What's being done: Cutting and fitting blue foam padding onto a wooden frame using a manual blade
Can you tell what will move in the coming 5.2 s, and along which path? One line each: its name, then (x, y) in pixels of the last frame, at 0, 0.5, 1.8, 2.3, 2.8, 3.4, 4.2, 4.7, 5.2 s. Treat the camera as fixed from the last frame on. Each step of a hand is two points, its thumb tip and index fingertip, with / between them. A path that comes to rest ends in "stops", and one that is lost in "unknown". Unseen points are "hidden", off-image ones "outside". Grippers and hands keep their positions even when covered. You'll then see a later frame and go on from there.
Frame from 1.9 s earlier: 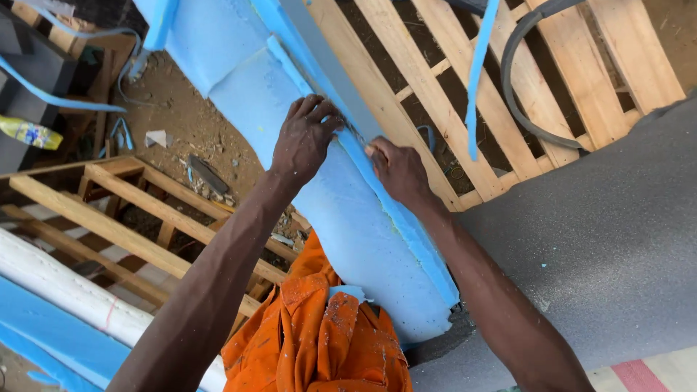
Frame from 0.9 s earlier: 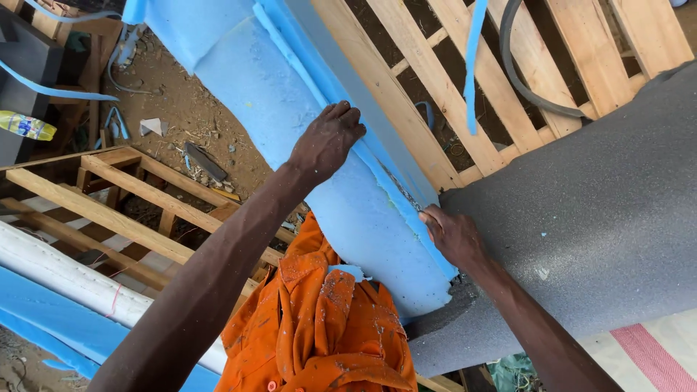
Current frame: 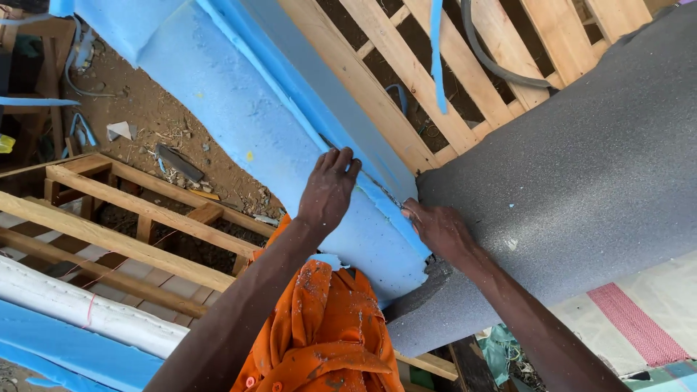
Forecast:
long metal knife blade: (387, 195) (399, 206) (432, 232) (428, 236) (427, 232) (413, 213) (400, 227) (380, 241) (387, 226)
long thin blue foam strip: (316, 139) (312, 133) (316, 146) (334, 169) (333, 166) (324, 164) (326, 156) stops
left hand: (349, 177)/(355, 172) (343, 170)/(346, 176) (342, 181)/(345, 189) (385, 207)/(379, 202) (379, 202)/(371, 209) (387, 213)/(391, 208) (391, 212)/(388, 215) (398, 211)/(389, 212) (400, 211)/(394, 210)
right hand: (408, 213)/(408, 212) (422, 228)/(419, 230) (468, 267)/(469, 269) (468, 270)/(467, 271) (463, 275)/(463, 272) (410, 254)/(408, 247) (382, 265)/(372, 264) (356, 274)/(344, 275) (356, 258)/(343, 253)

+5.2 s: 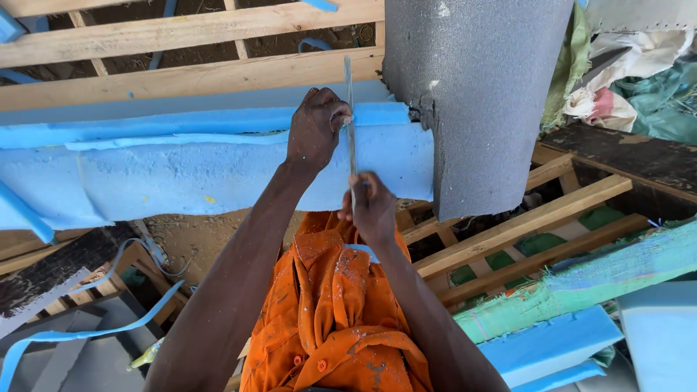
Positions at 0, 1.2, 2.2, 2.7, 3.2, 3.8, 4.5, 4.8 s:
long metal knife blade: (351, 133) (326, 152) (320, 178) (334, 182) (344, 179) (308, 117) (225, 74) outside
long thin blue foam strip: (245, 139) (228, 131) (217, 128) (234, 126) (234, 132) (208, 175) (293, 189) (273, 168)
short blue foam strip: (24, 212) (24, 212) (24, 212) (24, 212) (24, 212) (24, 212) (24, 212) outside
left hand: (351, 110)/(346, 116) (310, 102)/(314, 102) (290, 118)/(285, 109) (313, 121)/(310, 118) (301, 133)/(301, 128) (206, 238)/(207, 242) (124, 185)/(80, 127) (20, 153)/outside
right hand: (356, 182)/(346, 190) (332, 200)/(322, 205) (330, 220)/(324, 222) (350, 228)/(346, 230) (367, 222)/(366, 219) (358, 164)/(356, 169) (272, 139)/(279, 118) (248, 75)/(259, 72)

